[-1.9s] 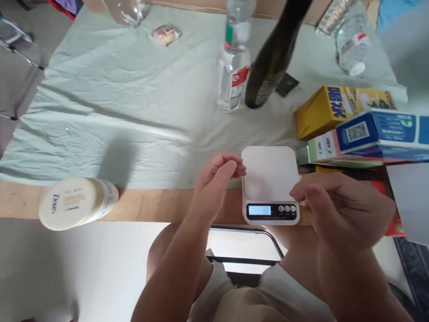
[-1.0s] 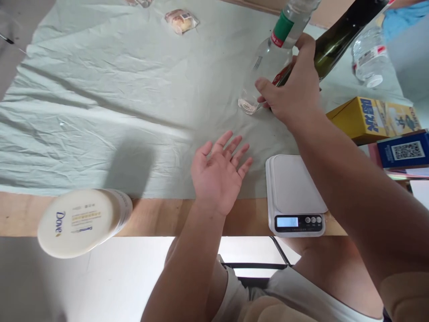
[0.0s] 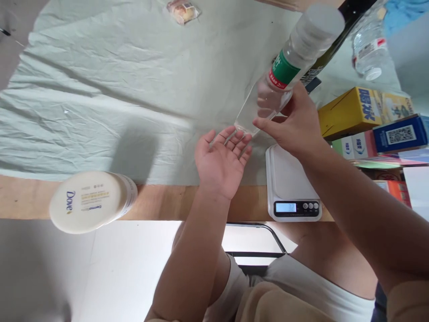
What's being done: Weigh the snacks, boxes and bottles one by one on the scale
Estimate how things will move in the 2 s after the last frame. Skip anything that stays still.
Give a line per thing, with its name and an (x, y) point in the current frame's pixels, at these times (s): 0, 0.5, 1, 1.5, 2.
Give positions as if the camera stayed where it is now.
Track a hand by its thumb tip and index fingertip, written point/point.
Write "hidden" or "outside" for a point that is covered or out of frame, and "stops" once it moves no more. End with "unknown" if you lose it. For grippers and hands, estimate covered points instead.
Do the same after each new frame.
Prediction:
clear plastic bottle with green and red label: (276, 82) (393, 162) (379, 167) (375, 165) (375, 165)
left hand: (214, 129)/(233, 131) (272, 136)/(274, 135) (330, 158)/(317, 152) (328, 161)/(316, 154) (308, 150)/(313, 156)
right hand: (252, 120)/(271, 91) (338, 182)/(382, 154) (345, 203)/(375, 169) (351, 218)/(384, 182) (363, 218)/(388, 183)

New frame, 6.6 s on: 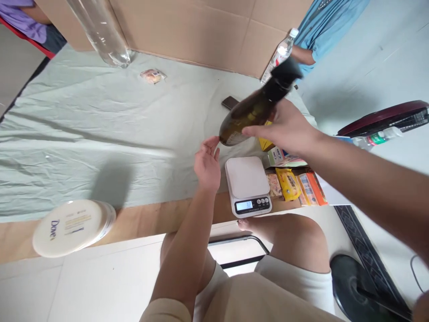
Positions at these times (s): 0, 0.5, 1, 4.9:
dark green bottle with black top: (253, 109) (277, 150) (351, 122) (351, 122)
cream-white Dove container: (74, 226) (74, 226) (74, 226) (79, 237)
left hand: (204, 144)/(215, 139) (254, 168)/(254, 161) (253, 178)/(249, 161) (22, 245)/(51, 238)
right hand: (242, 139)/(248, 114) (265, 173)/(277, 152) unknown

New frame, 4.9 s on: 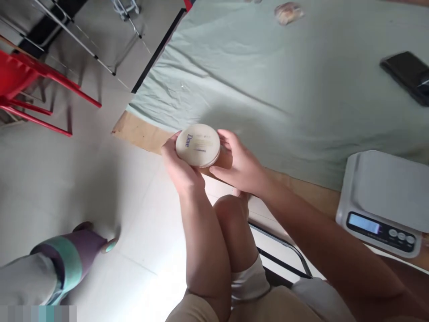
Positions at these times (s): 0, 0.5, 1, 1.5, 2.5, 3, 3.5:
cream-white Dove container: (199, 148) (282, 143) outside outside outside hidden hidden
left hand: (173, 133)/(184, 138) (236, 118)/(263, 123) outside (411, 176)/(393, 157) (425, 203)/outside unknown
right hand: (209, 168)/(214, 131) (277, 171)/(299, 129) (423, 217)/outside outside outside outside outside

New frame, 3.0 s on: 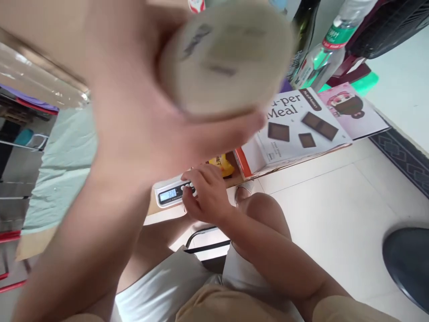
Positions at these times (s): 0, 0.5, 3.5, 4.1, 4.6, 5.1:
cream-white Dove container: (227, 59) (391, 79) hidden hidden hidden hidden
white Su-per Meal box: (295, 127) (295, 127) (166, 160) (172, 152) (140, 164) (140, 164)
left hand: (227, 184)/(193, 20) outside/(372, 62) unknown
right hand: (186, 187)/(180, 180) (191, 186)/(188, 182) (176, 196)/(170, 176) (184, 190)/(181, 164) (184, 208)/(177, 204) (182, 216)/(177, 204)

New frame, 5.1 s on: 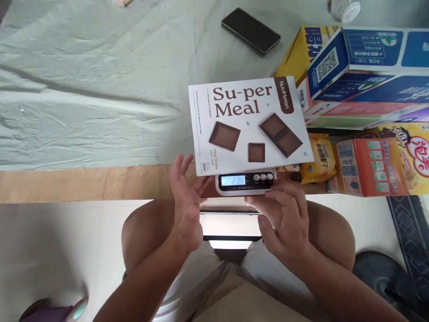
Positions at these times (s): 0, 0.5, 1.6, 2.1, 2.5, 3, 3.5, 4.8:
white Su-per Meal box: (249, 125) (251, 128) (150, 136) (126, 146) (124, 155) (123, 150) stops
orange rectangular pack: (371, 166) (371, 166) (371, 166) (371, 166) (371, 166) (371, 166) (371, 166) outside
left hand: (187, 209)/(181, 156) (190, 170)/(198, 140) unknown
right hand: (261, 213)/(264, 197) (284, 192)/(312, 167) (196, 140)/(193, 114) (172, 142)/(166, 112) (154, 179)/(159, 144) (177, 183)/(161, 158) unknown

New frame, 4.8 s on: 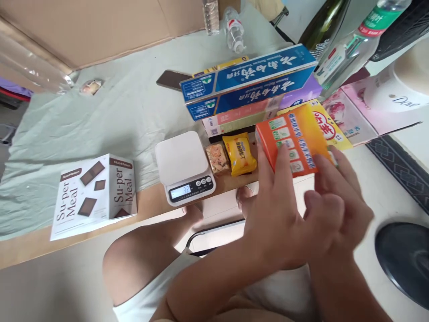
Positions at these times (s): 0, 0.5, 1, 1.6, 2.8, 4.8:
orange rectangular pack: (294, 141) (117, 161) (139, 161) (131, 168) outside (21, 228)
right hand: (301, 192)/(323, 160) (165, 216)/(141, 178) (189, 187)/(183, 163) (194, 183)/(196, 168) (2, 285)/outside (206, 201)/(209, 193)

